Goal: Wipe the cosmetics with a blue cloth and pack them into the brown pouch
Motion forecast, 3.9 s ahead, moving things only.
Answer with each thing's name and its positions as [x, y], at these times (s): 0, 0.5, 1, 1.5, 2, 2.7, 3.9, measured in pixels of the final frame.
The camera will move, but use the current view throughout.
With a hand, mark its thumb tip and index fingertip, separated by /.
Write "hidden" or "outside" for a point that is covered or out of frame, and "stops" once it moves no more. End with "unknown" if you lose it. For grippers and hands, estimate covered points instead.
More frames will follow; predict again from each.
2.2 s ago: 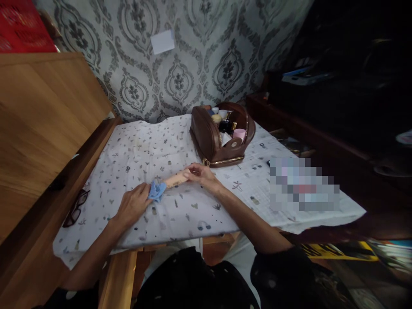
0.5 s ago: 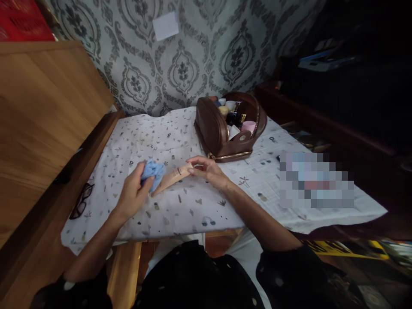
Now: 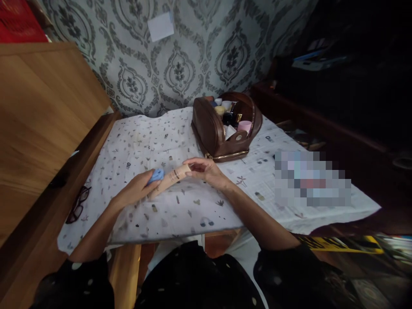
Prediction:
blue cloth: [156, 176] [156, 183] [178, 170] [168, 177] [164, 159] [163, 160] [164, 165]
beige cosmetic tube: [171, 179] [174, 173] [187, 170] [180, 173] [196, 177] [195, 180] [193, 184]
left hand: [161, 181]/[152, 184] [148, 187]/[152, 183] [185, 175]/[180, 175] [181, 186]/[175, 178] [171, 155]/[175, 154] [167, 151]/[166, 164] [174, 164]/[176, 157]
right hand: [186, 175]/[183, 165] [187, 169]/[185, 162] [186, 177]/[183, 165] [184, 171]/[180, 167] [187, 160]/[182, 170] [184, 166]/[179, 173] [186, 172]/[181, 172]

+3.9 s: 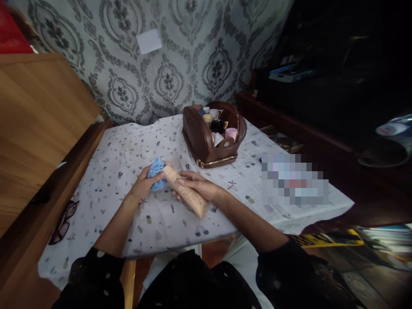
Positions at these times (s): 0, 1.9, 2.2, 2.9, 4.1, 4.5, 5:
blue cloth: [156, 173] hidden [215, 169] [217, 175] [219, 179] [212, 168] [202, 139]
beige cosmetic tube: [185, 191] hidden [266, 144] [214, 115] [210, 122] [212, 125] [212, 125]

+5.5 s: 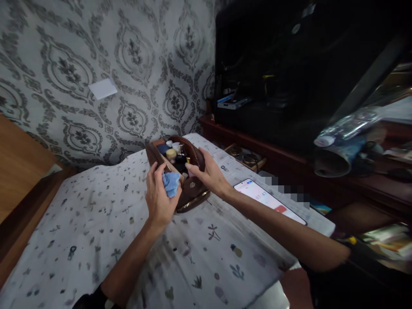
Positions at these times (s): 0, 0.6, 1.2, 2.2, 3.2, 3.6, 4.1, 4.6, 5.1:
blue cloth: [171, 183] [171, 185] [169, 187] [157, 189] [142, 164] [136, 168] [127, 174] [75, 241] [78, 245]
left hand: [175, 182]/[166, 164] [178, 183]/[170, 165] [180, 182]/[170, 165] [171, 182]/[168, 168] [145, 149]/[144, 149] [167, 145]/[167, 155] [142, 156]/[142, 158] [104, 214]/[101, 217] [95, 215]/[94, 221]
right hand: [186, 165]/[197, 147] [178, 172]/[192, 149] [184, 167]/[193, 150] [180, 172]/[184, 157] [172, 178]/[177, 166] [172, 178]/[177, 170] stops

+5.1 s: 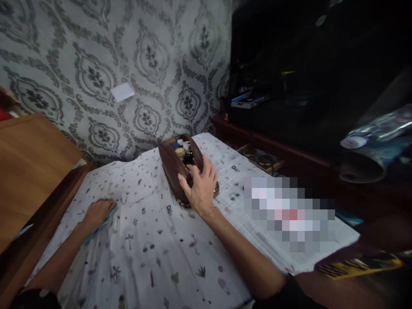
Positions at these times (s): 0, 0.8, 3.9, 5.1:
blue cloth: [100, 226] [91, 224] stops
left hand: [113, 203]/[112, 209] [169, 136]/[169, 136] [175, 146]/[181, 136] [175, 157]/[179, 143]
right hand: [180, 173]/[187, 168] [179, 175]/[187, 168] [178, 143]/[175, 143] [182, 179]/[193, 151]

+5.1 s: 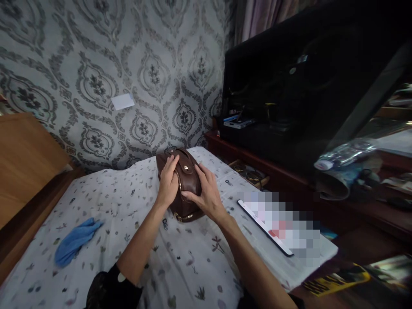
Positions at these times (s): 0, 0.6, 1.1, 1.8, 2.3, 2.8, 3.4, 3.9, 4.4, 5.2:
left hand: [175, 170]/[180, 155] [180, 170]/[177, 159] [174, 164]/[172, 156] [172, 163]/[168, 154] [158, 153]/[159, 155] [166, 150]/[163, 153] [164, 147]/[161, 149] [176, 146]/[171, 146] [179, 147]/[175, 145] [176, 138]/[173, 140]
right hand: [182, 191]/[193, 165] [182, 186]/[188, 157] [181, 184]/[183, 155] [181, 174]/[185, 164] [176, 179]/[184, 163] [175, 180]/[184, 163] stops

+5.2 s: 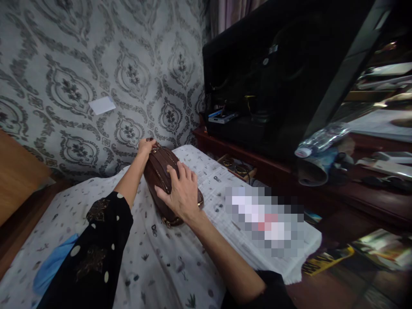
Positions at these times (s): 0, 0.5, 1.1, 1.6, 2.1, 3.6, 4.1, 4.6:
left hand: [161, 139]/[157, 141] [161, 145]/[156, 146] [162, 144]/[158, 145] [164, 144]/[158, 147] [165, 148]/[159, 147] [149, 148]/[145, 149] [150, 147]/[147, 150] [150, 153]/[145, 157]
right hand: [156, 186]/[168, 167] [156, 185]/[168, 167] [155, 188]/[167, 169] [155, 188]/[167, 172] [156, 188]/[167, 168] [156, 188]/[167, 168] [154, 189]/[168, 166] [165, 179]/[164, 167]

